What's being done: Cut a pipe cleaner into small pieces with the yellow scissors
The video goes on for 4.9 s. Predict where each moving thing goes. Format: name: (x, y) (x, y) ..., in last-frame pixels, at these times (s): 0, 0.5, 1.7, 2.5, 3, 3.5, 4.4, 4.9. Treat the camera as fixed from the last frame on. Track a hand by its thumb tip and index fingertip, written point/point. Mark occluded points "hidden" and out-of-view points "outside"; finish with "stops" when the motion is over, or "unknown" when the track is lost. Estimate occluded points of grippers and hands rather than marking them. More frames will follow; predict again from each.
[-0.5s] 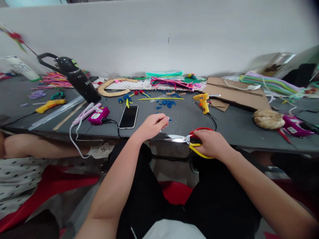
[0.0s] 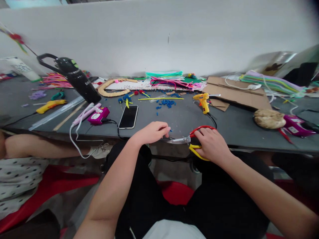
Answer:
yellow and red handled scissors: (191, 140) (195, 137) (196, 127) (195, 127) (195, 127) (195, 127) (196, 125) (193, 126)
small blue pipe cleaner piece: (170, 130) (170, 127) (167, 117) (167, 117) (167, 117) (168, 117) hidden hidden
left hand: (171, 129)/(168, 137) (169, 125)/(166, 134) (167, 115)/(162, 124) (165, 116)/(162, 123) (166, 117)/(164, 123) (166, 117)/(164, 123) (145, 114)/(143, 117) (138, 117)/(136, 118)
right hand: (194, 145)/(196, 138) (201, 140)/(200, 132) (195, 133)/(202, 129) (194, 133)/(201, 132) (194, 133)/(201, 132) (194, 132)/(200, 131) (196, 130)/(203, 131) (194, 132)/(200, 132)

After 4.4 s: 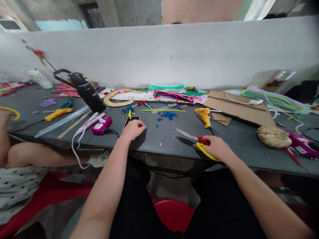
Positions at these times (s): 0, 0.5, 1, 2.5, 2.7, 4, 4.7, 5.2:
yellow and red handled scissors: (197, 140) (195, 140) (196, 141) (191, 124) (192, 126) (194, 133) stops
small blue pipe cleaner piece: hidden hidden hidden (158, 120) (161, 118) (166, 122) stops
black smartphone with white edge: (133, 120) (133, 120) (130, 128) (134, 127) stops
left hand: (146, 127)/(144, 129) (140, 129)/(138, 130) (130, 128)/(123, 127) (156, 123)/(157, 123) (159, 120)/(159, 121) (164, 122)/(164, 125) stops
right hand: (198, 145)/(205, 147) (195, 147)/(202, 147) (196, 148)/(203, 148) (187, 130)/(197, 131) (189, 133)/(198, 132) (194, 138)/(198, 137) (193, 137)/(201, 139) (192, 138)/(200, 140)

